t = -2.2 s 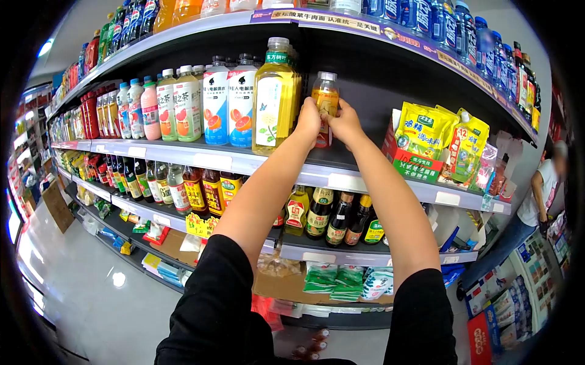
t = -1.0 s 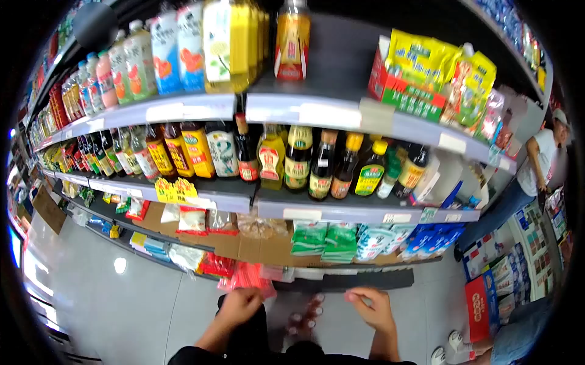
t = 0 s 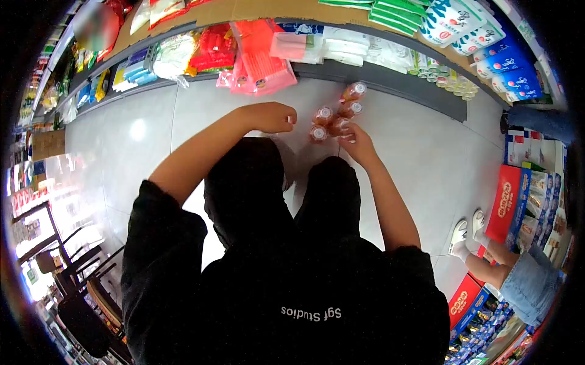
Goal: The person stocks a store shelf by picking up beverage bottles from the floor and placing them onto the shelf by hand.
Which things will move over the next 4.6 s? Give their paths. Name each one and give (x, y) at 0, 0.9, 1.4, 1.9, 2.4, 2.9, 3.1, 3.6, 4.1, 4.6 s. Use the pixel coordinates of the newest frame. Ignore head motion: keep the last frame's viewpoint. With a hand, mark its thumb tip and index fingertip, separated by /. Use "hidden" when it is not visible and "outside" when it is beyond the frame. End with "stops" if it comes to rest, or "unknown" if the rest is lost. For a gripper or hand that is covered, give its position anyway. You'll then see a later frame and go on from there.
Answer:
amber drink bottle with gold and red label: (322, 117) (322, 117) (322, 117) (315, 111) (339, 85) (380, 44) (385, 3) hidden hidden hidden
left hand: (292, 125)/(293, 120) (299, 124)/(303, 119) (297, 121)/(299, 117) (301, 116)/(306, 108) (334, 108)/(345, 84) (380, 84)/(368, 46) (385, 48)/outside unknown
right hand: (339, 138)/(342, 127) (316, 142)/(319, 125) (319, 133)/(323, 118) (318, 119)/(322, 107) (357, 81)/(355, 64) (426, 45)/(418, 9) (393, 87)/(405, 12) unknown

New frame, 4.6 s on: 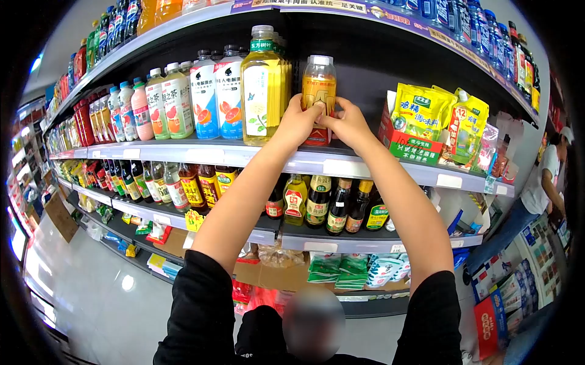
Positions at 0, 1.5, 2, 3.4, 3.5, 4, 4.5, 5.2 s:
amber drink bottle with gold and red label: (306, 353) (306, 353) (306, 353) (306, 353) (306, 353) (303, 354) (317, 351) (322, 361)
left hand: (322, 102)/(314, 98) (315, 96)/(314, 98) (316, 94)/(314, 95) (308, 332)/(307, 332) (305, 337)/(304, 335) (291, 350)/(293, 346) (310, 362)/(320, 345) (308, 355)/(343, 364)
right hand: (316, 117)/(328, 102) (310, 112)/(316, 105) (313, 109)/(316, 97) (321, 347)/(323, 342) (312, 354)/(314, 346) (300, 359)/(304, 351) (325, 350)/(322, 339) (342, 347)/(322, 327)

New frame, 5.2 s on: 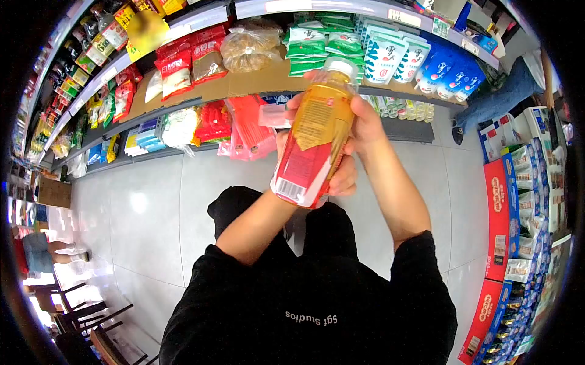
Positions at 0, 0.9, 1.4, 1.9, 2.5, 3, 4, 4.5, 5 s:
amber drink bottle with gold and red label: (316, 133) outside hidden hidden hidden hidden hidden hidden hidden
left hand: (291, 134)/(358, 145) (305, 30)/outside unknown
right hand: (348, 98)/(305, 80) outside unknown

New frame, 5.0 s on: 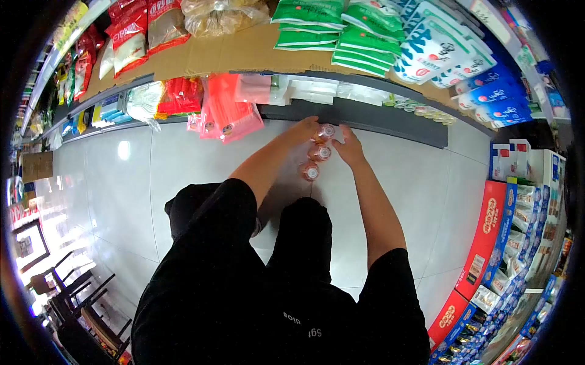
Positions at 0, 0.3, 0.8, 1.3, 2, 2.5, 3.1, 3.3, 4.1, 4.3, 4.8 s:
amber drink bottle with gold and red label: (324, 134) (324, 132) (330, 122) (352, 157) (342, 337) hidden hidden hidden hidden hidden hidden
left hand: (320, 127)/(321, 126) (325, 135)/(324, 129) (328, 132)/(326, 116) (355, 164)/(332, 121) (296, 309)/(383, 245) unknown
right hand: (331, 140)/(341, 123) (319, 135)/(329, 121) (332, 121)/(346, 113) (358, 134)/(397, 154) (341, 343)/(391, 232) unknown

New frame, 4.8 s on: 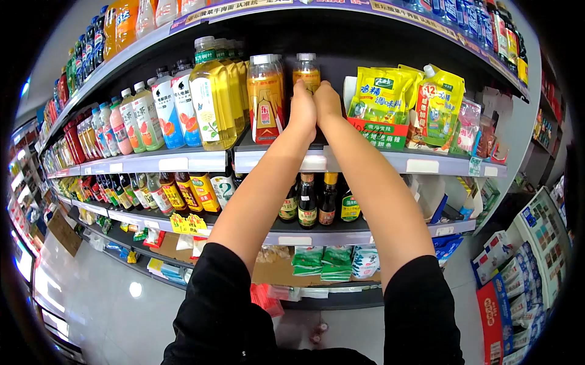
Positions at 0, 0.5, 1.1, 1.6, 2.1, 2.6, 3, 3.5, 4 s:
amber drink bottle with gold and red label: (322, 328) (322, 328) (322, 328) (322, 328) (322, 328) (321, 326) (322, 322) (334, 315) (314, 328)
left hand: (300, 80)/(316, 82) (305, 86)/(311, 88) (313, 81)/(322, 83) (283, 269)/(292, 265) (303, 323)/(302, 323) (319, 333)/(319, 324) (316, 327)/(316, 319) (330, 326)/(324, 308) (309, 333)/(322, 312)
right hand: (307, 95)/(319, 90) (306, 93)/(317, 89) (314, 82)/(321, 79) (347, 272)/(346, 266) (336, 322)/(336, 317) (322, 332)/(324, 319) (322, 323)/(327, 315) (331, 316)/(343, 307) (330, 341)/(333, 327)

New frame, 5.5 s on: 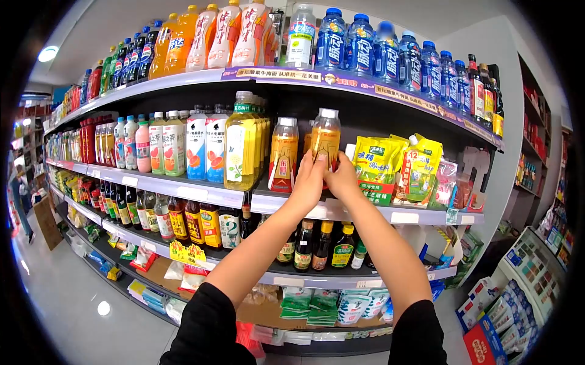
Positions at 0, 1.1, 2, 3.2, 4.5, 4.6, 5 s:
amber drink bottle with gold and red label: (324, 146) (316, 152) stops
amber drink bottle with gold and red label: hidden hidden hidden outside (297, 358) (299, 350) (327, 272)
left hand: (321, 157)/(309, 150) (315, 152)/(310, 154) (316, 248)/(317, 226) outside (299, 362)/(291, 350) (301, 358)/(290, 343) (316, 300)/(305, 269)
right hand: (317, 167)/(329, 153) (309, 164)/(324, 161) (333, 242)/(334, 222) outside outside/(309, 355) outside/(310, 347) (314, 303)/(338, 273)

